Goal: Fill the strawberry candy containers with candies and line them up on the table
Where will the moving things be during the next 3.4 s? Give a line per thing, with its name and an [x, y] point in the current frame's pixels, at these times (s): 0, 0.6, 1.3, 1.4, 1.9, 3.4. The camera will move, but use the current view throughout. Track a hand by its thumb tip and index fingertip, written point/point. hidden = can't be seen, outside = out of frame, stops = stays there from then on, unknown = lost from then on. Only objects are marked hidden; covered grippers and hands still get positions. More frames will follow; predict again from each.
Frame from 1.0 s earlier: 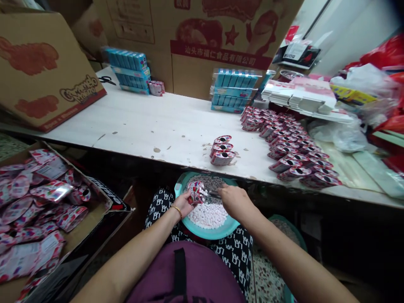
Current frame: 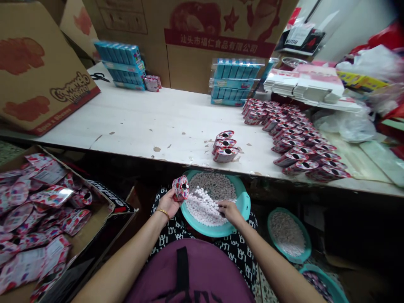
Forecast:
pink strawberry candy container: [181, 189] [194, 192] [190, 190] [190, 191] [198, 191] [204, 177]
narrow metal scoop: [207, 202] [212, 194] [225, 207] [221, 209] [216, 211] [216, 211]
left hand: [176, 188]/[180, 185] [190, 191]/[193, 188] [188, 191]/[193, 190] [188, 192]/[194, 190] [196, 185]/[200, 186] [213, 162]/[216, 162]
right hand: [219, 209]/[214, 206] [227, 195]/[223, 197] [239, 207]/[235, 210] [235, 210]/[231, 213] [207, 191]/[198, 181] [242, 150]/[239, 126]

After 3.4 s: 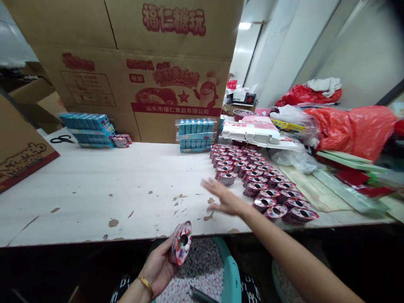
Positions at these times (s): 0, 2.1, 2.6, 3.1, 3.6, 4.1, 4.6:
pink strawberry candy container: [181, 243] [229, 184] stops
pink strawberry candy container: hidden outside outside [168, 291] [145, 283] [143, 282] [162, 286]
narrow metal scoop: [204, 295] [189, 276] [189, 285] [191, 285] [190, 282] [189, 280] [181, 285]
left hand: [179, 235]/[185, 232] outside outside/[134, 291] [165, 285]/[169, 276] [140, 280]/[146, 269] [138, 280]/[144, 268] [158, 281]/[162, 272]
right hand: [210, 209]/[201, 184] [194, 289]/[185, 284] [195, 299]/[193, 302] [206, 294]/[202, 297] unknown

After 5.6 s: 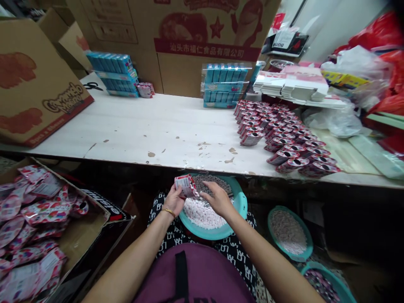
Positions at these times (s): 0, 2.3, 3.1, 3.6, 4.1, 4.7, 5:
pink strawberry candy container: [186, 186] hidden [252, 145] stops
pink strawberry candy container: hidden [62, 250] [140, 239] [189, 195] [194, 191] [180, 188] [176, 190]
narrow metal scoop: hidden hidden [206, 207] [215, 195] [211, 192] [204, 208] [203, 199]
left hand: [184, 185]/[182, 180] [43, 240]/[74, 222] [139, 235]/[148, 224] [184, 191]/[188, 187] [190, 189]/[192, 185] [174, 188]/[176, 183] [171, 189]/[172, 184]

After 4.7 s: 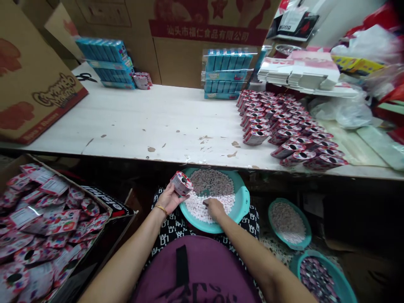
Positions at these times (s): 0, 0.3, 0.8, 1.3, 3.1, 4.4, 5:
pink strawberry candy container: [182, 183] [177, 186] [193, 188] [182, 182] [255, 147] stops
pink strawberry candy container: hidden hidden hidden hidden [85, 220] [196, 192] [175, 190]
narrow metal scoop: [206, 203] [205, 194] [212, 191] [219, 201] [218, 198] [212, 191] [201, 202]
left hand: [176, 184]/[177, 179] [172, 185]/[174, 180] [189, 187]/[190, 182] [180, 181]/[178, 173] [60, 228]/[85, 215] [192, 189]/[193, 186] [169, 190]/[170, 186]
right hand: [211, 206]/[206, 207] [217, 202]/[212, 199] [234, 191]/[224, 192] [229, 199]/[223, 194] [228, 202]/[225, 202] [227, 191]/[223, 194] [213, 205]/[208, 205]

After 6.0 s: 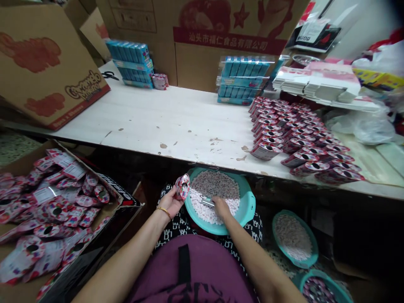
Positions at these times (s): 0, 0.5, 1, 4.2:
pink strawberry candy container: [183, 187] [197, 190] [190, 184] [269, 157]
narrow metal scoop: [208, 202] [216, 191] [224, 202] [208, 204]
left hand: [177, 186]/[180, 183] [191, 187]/[193, 184] [185, 182]/[187, 179] [77, 226]/[66, 219]
right hand: [219, 205]/[213, 204] [236, 194]/[227, 195] [235, 201]/[229, 197] [211, 209]/[206, 209]

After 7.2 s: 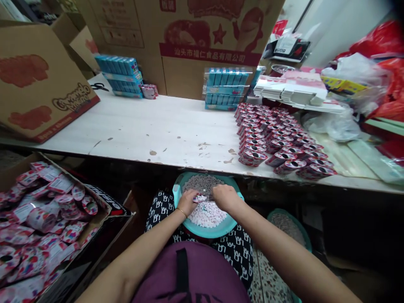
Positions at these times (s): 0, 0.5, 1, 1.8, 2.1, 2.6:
pink strawberry candy container: [200, 198] [180, 190] [178, 189] [192, 195] [191, 193] [198, 194]
narrow metal scoop: hidden [207, 191] [208, 193] [210, 198] [214, 207] hidden
left hand: [196, 201]/[200, 195] [184, 194]/[181, 186] [182, 192]/[179, 184] [190, 199]/[192, 191] [193, 198]/[193, 189] [202, 200]/[199, 190]

